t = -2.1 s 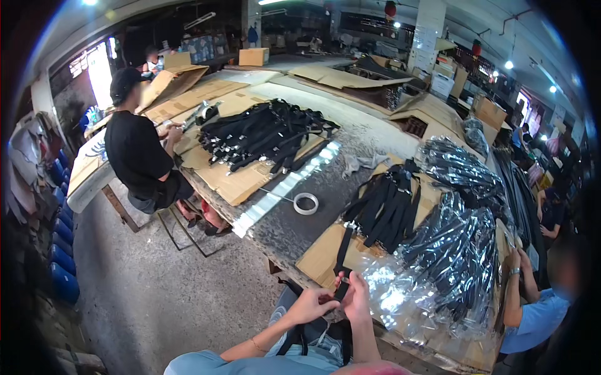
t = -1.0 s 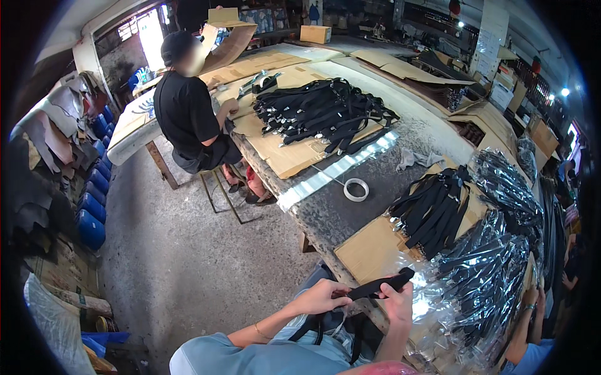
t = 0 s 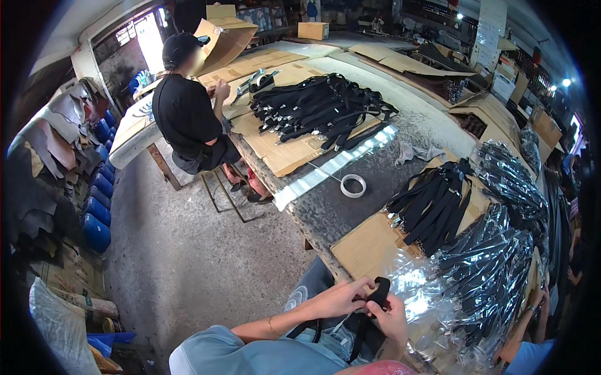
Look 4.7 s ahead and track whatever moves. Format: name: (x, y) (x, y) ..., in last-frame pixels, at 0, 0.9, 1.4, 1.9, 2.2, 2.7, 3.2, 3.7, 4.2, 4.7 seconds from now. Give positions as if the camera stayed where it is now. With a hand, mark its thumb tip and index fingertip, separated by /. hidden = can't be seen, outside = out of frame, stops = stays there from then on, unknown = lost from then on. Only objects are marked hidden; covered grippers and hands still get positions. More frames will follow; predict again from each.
black strap in a clear plastic sleeve: (376, 296) (369, 296) (409, 216) (376, 197) stops
black strap with metal clips: hidden hidden hidden hidden (406, 221) (411, 235) stops
left hand: (365, 305)/(372, 286) (367, 292)/(366, 294) (447, 155)/(447, 148) (394, 244)/(396, 232) (382, 245)/(383, 238) (363, 255)/(371, 234) (288, 185)/(284, 186) (287, 182)/(291, 178) (309, 185)/(309, 167) (301, 192)/(299, 179)
right hand: (370, 302)/(372, 299) (373, 301)/(372, 289) (362, 306)/(351, 306) (378, 311)/(373, 310) (364, 282)/(361, 278) (382, 260)/(377, 262) stops

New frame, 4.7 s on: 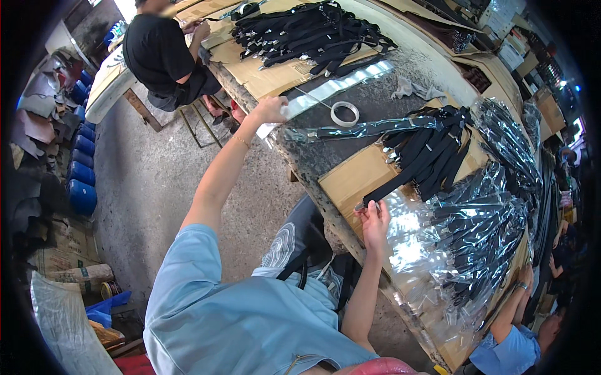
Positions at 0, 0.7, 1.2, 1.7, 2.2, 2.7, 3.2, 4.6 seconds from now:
long clear plastic sleeve: hidden hidden hidden hidden hidden hidden (317, 99) (277, 25)
left hand: (286, 119)/(284, 105) (256, 138)/(259, 138) (247, 126)/(246, 126) (277, 109)/(276, 110) (277, 97)/(291, 78) (279, 111)/(282, 96) (287, 122)/(292, 112) unknown

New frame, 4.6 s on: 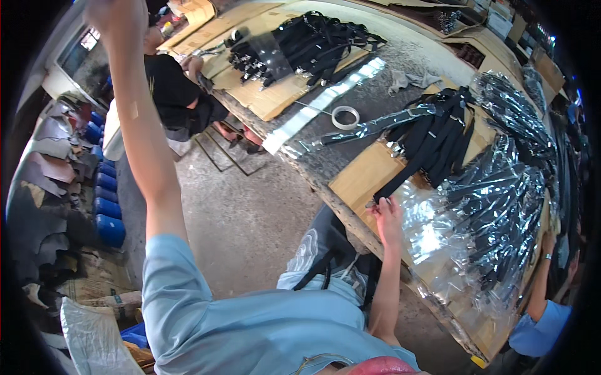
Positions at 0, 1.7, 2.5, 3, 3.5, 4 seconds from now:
long clear plastic sleeve: (263, 52) (362, 223) (363, 224) (369, 229) (366, 224) (368, 218)
left hand: (121, 13)/(134, 13) (362, 209)/(359, 209) (364, 212)/(364, 209) (368, 221)/(363, 218) (367, 216)/(363, 212) (364, 213)/(364, 210)

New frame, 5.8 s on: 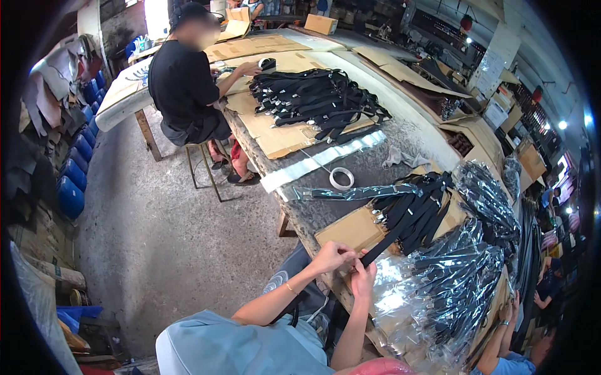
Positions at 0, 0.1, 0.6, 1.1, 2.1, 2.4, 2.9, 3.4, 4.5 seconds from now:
long clear plastic sleeve: (349, 267) (349, 268) (348, 277) (345, 279) (342, 280) (340, 274) stops
left hand: (353, 255)/(353, 254) (347, 255)/(345, 253) (349, 272)/(348, 270) (346, 273)/(343, 269) (348, 271)/(348, 269) (345, 266)/(345, 264) (335, 269)/(337, 265) stops

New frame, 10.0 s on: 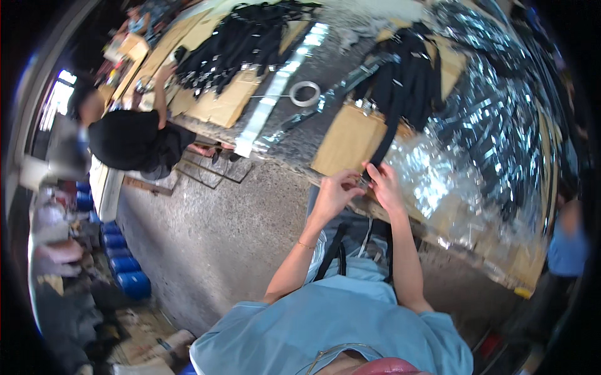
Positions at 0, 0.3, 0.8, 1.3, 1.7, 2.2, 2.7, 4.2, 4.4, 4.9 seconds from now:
black strap with metal clips: (392, 122) (390, 124) (389, 117) (390, 119) (386, 117) (388, 127) (370, 142) (374, 152) stops
long clear plastic sleeve: (362, 187) (357, 193) (360, 189) (364, 197) (362, 193) (372, 197) (353, 206) (362, 201) stops
left hand: (359, 190)/(355, 175) (361, 191)/(350, 165) (365, 182)/(350, 158) (372, 192)/(368, 162) (379, 180)/(370, 152) (382, 184)/(373, 159) (372, 169)/(358, 142) (378, 169)/(366, 148) (377, 170)/(363, 153) (375, 163)/(358, 161)
right hand: (368, 165)/(363, 164) (363, 171)/(359, 169) (366, 165)/(355, 163) (381, 160)/(369, 156) (385, 158)/(376, 159) (386, 160)/(378, 156) (378, 157)/(374, 157) (384, 159)/(382, 159) (384, 158)/(383, 160) (383, 156)/(378, 156)

